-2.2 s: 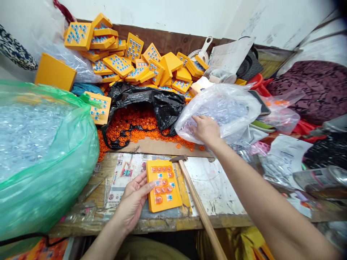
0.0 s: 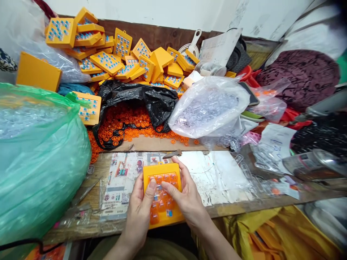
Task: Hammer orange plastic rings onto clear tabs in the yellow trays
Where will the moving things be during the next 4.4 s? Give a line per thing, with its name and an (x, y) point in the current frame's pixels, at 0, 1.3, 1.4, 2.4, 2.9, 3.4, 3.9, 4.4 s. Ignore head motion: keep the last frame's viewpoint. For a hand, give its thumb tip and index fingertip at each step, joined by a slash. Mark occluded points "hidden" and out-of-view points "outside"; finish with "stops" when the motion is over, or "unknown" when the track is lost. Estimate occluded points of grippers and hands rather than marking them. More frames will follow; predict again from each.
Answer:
yellow tray with orange rings: (164, 194) (161, 185) (161, 184) (161, 181) (162, 182) (164, 187) stops
left hand: (156, 179)/(151, 168) (159, 189)/(150, 170) (159, 194)/(150, 169) (172, 198)/(154, 166) (173, 198)/(152, 174) (173, 201)/(156, 175) (171, 198)/(153, 171) (175, 201)/(153, 176)
right hand: (163, 179)/(172, 159) (222, 164)/(218, 156) (226, 167)/(219, 158) (180, 202)/(173, 200) (176, 194)/(177, 176) (200, 117)/(197, 117) (199, 105)/(200, 100) (180, 189)/(178, 185)

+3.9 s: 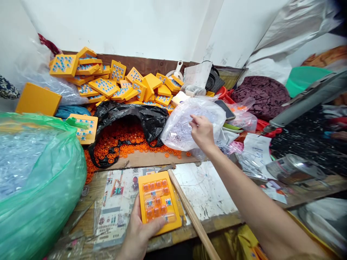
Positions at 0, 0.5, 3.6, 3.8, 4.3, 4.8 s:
yellow tray with orange rings: (159, 203) (161, 202) hidden hidden (107, 209) (107, 209)
yellow tray with blue tabs: hidden hidden (138, 94) (137, 94) (132, 98) (157, 180)
yellow tray with blue tabs: hidden hidden hidden hidden (150, 100) (168, 165)
right hand: (187, 123)/(187, 118) (175, 204)/(173, 200) unknown

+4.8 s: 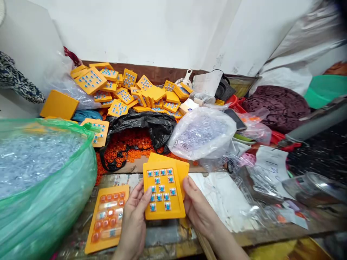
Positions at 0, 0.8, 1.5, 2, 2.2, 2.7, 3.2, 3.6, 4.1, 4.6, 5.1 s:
wooden-handled hammer: (203, 242) (203, 242) (201, 208) (202, 205) (194, 210) (184, 205) (182, 209) (182, 206) (190, 212) (191, 211) (193, 212)
yellow tray with blue tabs: (163, 189) (166, 200) (168, 208) stops
yellow tray with blue tabs: (173, 173) (161, 121) stops
orange plastic ring: hidden hidden hidden hidden hidden hidden hidden hidden hidden (160, 183) (158, 191)
right hand: (181, 178)/(174, 173) (168, 139)/(166, 133) (195, 208)/(195, 197) (199, 213)/(199, 200) (197, 223)/(192, 203) (191, 223)/(182, 201) (189, 224)/(180, 201) (190, 224)/(179, 203) (182, 224)/(191, 196) (194, 222)/(191, 202) (194, 223)/(191, 202)

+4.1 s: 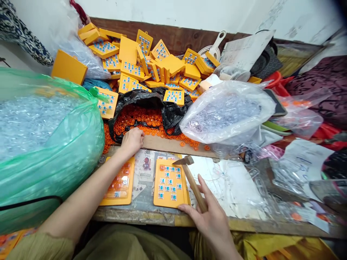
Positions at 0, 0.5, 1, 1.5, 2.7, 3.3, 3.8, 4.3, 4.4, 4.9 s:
wooden-handled hammer: (195, 189) (198, 189) (198, 190) (202, 190) (200, 189) (199, 169) (187, 168) (181, 158) (184, 156) (203, 183)
left hand: (143, 137)/(146, 138) (164, 159)/(171, 149) (167, 166)/(170, 151) (167, 140)/(168, 139) (171, 167)/(178, 149) (183, 164)/(180, 151) (177, 174)/(173, 161) (165, 169)/(169, 154) (169, 170)/(172, 153) (176, 165)/(181, 167)
right hand: (184, 198)/(197, 176) (197, 199)/(197, 181) (197, 200)/(196, 181) (188, 200)/(203, 179) (197, 198)/(196, 180) (186, 174)/(185, 162) (177, 177)/(173, 173) (171, 167)/(169, 160) (178, 167)/(175, 156) (199, 190)/(203, 175)

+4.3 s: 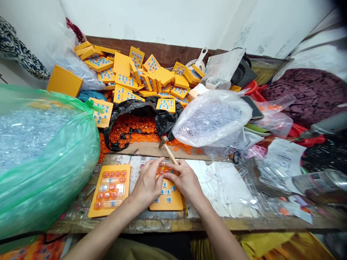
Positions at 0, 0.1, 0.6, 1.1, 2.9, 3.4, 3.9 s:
wooden-handled hammer: (175, 162) (177, 161) (196, 185) (192, 186) (202, 193) (210, 191) (203, 190)
orange plastic ring: hidden hidden hidden hidden (186, 181) (188, 185) (192, 191)
left hand: (160, 174)/(164, 159) (165, 175)/(166, 159) (171, 170)/(176, 171) (158, 151)/(164, 153) (168, 177)/(176, 169) (185, 185)/(187, 185) (192, 195)/(200, 174)
right hand: (166, 172)/(164, 165) (172, 172)/(170, 161) (193, 193)/(196, 178) (189, 191)/(190, 179) (198, 202)/(201, 187) (202, 190)/(210, 179) (197, 190)/(199, 179)

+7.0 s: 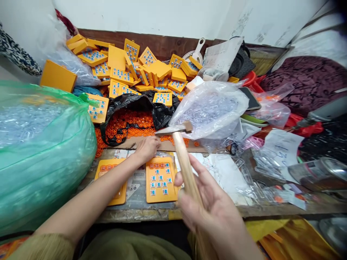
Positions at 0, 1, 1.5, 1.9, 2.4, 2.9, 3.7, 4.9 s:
wooden-handled hammer: (188, 176) (190, 183) (201, 182) (201, 184) (194, 193) (193, 191) (202, 185) (202, 186)
orange plastic ring: hidden hidden hidden (161, 147) (168, 170) stops
left hand: (157, 146)/(160, 151) (166, 166)/(168, 150) (164, 142)/(168, 143) (163, 151)/(167, 145) (167, 171)/(173, 157) (168, 167)/(171, 155) (165, 154)/(171, 148) (171, 141)/(171, 138)
right hand: (185, 179)/(190, 155) (191, 192)/(187, 174) (196, 186)/(204, 173) (196, 190)/(202, 175) (194, 204)/(191, 184) (192, 199)/(192, 183) (197, 192)/(204, 177) (195, 190)/(205, 178)

